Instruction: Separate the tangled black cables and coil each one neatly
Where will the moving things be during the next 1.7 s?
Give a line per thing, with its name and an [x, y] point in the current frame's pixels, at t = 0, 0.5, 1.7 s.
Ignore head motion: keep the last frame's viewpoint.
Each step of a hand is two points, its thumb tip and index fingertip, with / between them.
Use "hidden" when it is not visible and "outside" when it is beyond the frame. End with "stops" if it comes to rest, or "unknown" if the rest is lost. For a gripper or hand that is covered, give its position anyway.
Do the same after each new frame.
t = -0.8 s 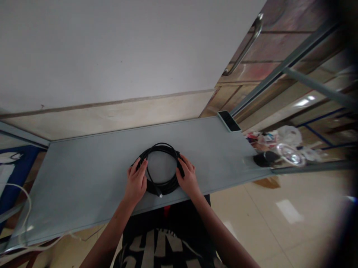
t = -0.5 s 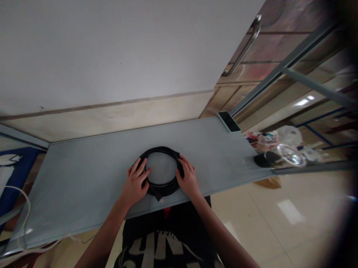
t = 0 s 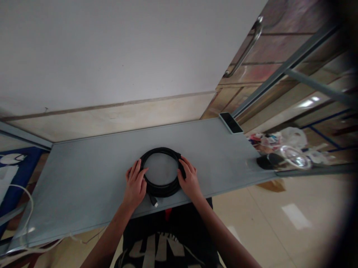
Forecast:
left hand: [142, 179]/[149, 169] [143, 198]/[150, 188] [156, 193]/[153, 173]
right hand: [180, 170]/[179, 159] [179, 170]/[176, 161] [175, 181]/[180, 164]

